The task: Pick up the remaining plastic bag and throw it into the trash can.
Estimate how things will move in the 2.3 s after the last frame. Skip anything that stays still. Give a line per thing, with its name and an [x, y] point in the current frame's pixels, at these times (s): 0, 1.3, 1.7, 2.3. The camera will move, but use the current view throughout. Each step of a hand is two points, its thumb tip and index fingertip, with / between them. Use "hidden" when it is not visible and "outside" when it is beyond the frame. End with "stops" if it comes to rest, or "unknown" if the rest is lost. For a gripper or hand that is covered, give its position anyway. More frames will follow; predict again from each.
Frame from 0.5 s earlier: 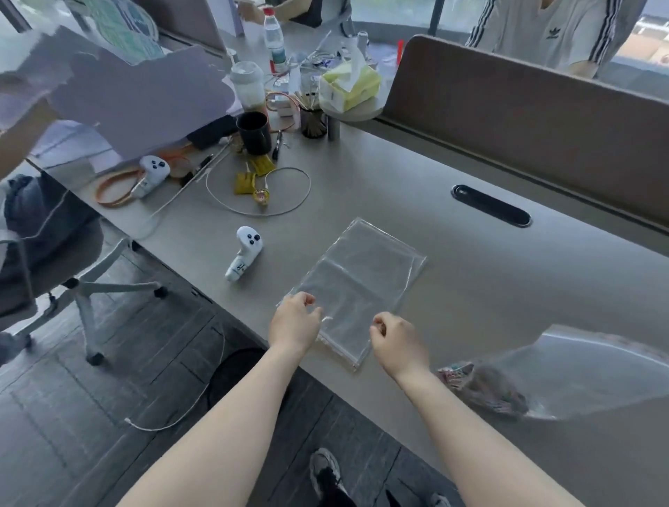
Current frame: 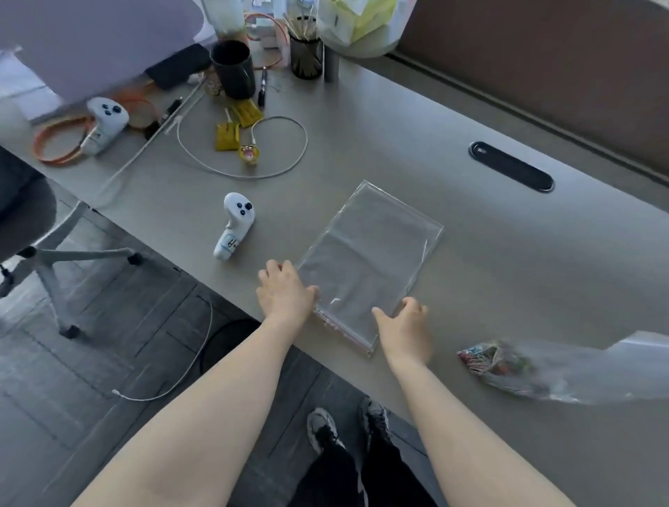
empty clear zip plastic bag: [368, 264] [208, 289] [93, 391] [179, 387]
left hand: [316, 288]/[290, 273] [144, 316]/[137, 304] [42, 437]/[36, 431] [162, 429]/[160, 422]
right hand: [379, 307]/[403, 304] [270, 269]/[258, 260] [155, 355]/[146, 356] [218, 369]/[211, 370]

